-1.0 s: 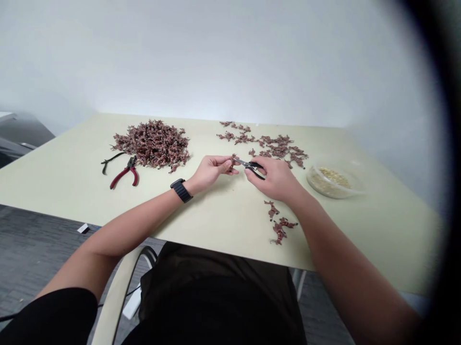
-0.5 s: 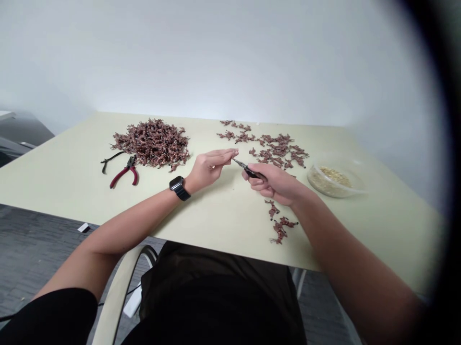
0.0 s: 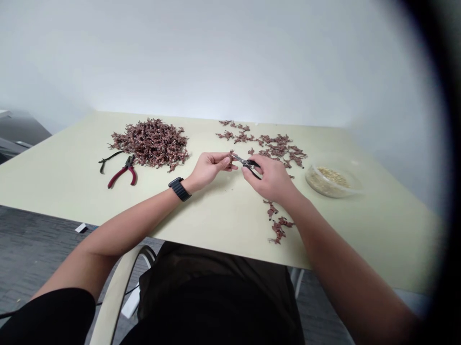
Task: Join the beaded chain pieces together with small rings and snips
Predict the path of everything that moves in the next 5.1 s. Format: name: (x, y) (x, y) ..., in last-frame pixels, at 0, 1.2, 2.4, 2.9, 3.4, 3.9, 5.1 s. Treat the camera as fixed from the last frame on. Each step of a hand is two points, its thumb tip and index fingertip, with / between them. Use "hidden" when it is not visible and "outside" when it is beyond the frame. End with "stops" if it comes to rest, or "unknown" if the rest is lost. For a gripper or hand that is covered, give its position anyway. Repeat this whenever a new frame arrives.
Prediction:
left hand: (235, 158)/(239, 157) (236, 162)/(234, 168) (228, 155)/(234, 159) (235, 163)/(240, 153) (223, 159)/(234, 151) (232, 162)/(240, 156) (228, 162)/(237, 156)
right hand: (245, 169)/(250, 170) (245, 168)/(250, 168) (242, 168)/(247, 170) (241, 169)/(245, 174) (244, 160)/(240, 177) (245, 168)/(249, 168) (246, 163)/(249, 175)

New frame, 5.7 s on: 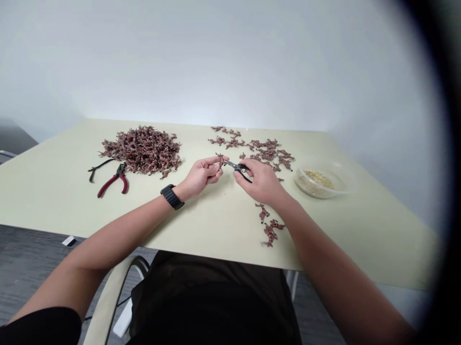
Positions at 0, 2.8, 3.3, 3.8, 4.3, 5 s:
black-handled pliers: (239, 169) (242, 183) stops
long brown beaded chain: (220, 160) (289, 207) stops
short brown beaded chain piece: (243, 156) (243, 156) (243, 156) (236, 159) (228, 163) (221, 177)

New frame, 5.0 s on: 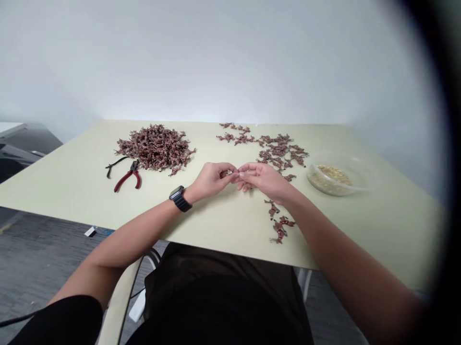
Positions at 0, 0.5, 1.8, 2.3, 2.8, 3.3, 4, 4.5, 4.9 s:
short brown beaded chain piece: (230, 172) (228, 165) (237, 167) (237, 168) (238, 168) (225, 159) (225, 158) (224, 163) (226, 166)
left hand: (239, 175)/(238, 177) (229, 168)/(236, 164) (241, 173)/(236, 186) (238, 176)/(233, 186) (241, 177)/(235, 179) (228, 163)/(224, 167) (228, 161)/(225, 169) (227, 163)/(227, 170) (228, 165)/(230, 172)
right hand: (236, 176)/(238, 174) (245, 171)/(245, 174) (241, 171)/(242, 174) (239, 172)/(241, 174) (237, 170)/(239, 172) (238, 185)/(234, 188) (242, 190)/(234, 192) (240, 177)/(241, 180) (239, 175)/(239, 176)

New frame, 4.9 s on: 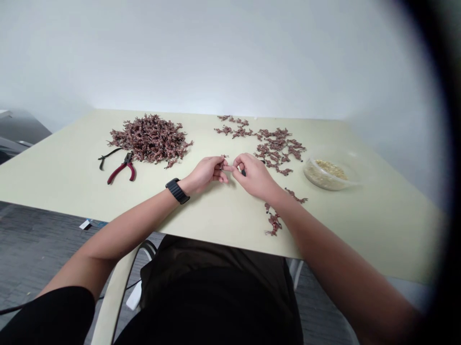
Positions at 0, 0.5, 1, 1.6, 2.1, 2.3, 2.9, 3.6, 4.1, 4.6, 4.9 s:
short brown beaded chain piece: (223, 160) (221, 163) (221, 161) (220, 160) (232, 161) stops
left hand: (225, 158)/(227, 165) (223, 160)/(225, 164) (222, 158)/(224, 162) (223, 156)/(225, 164) (241, 166)/(239, 170) (241, 166)/(239, 170) (239, 167)/(236, 172) (238, 168)/(234, 173) (238, 168)/(234, 173) (237, 171)/(234, 173) (237, 167)/(234, 174)

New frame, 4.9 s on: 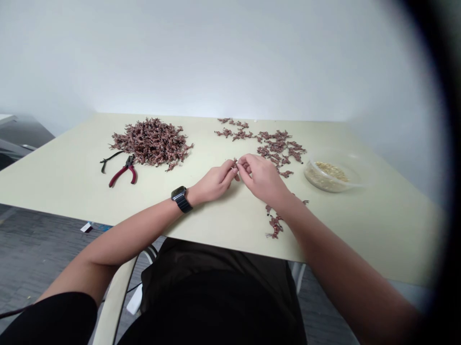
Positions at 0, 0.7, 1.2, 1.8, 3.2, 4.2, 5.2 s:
left hand: (238, 169)/(236, 177) (241, 168)/(239, 176) (241, 169)/(240, 175) (240, 167)/(239, 176) (241, 166)/(244, 176) (240, 163)/(244, 171) (241, 168)/(242, 174)

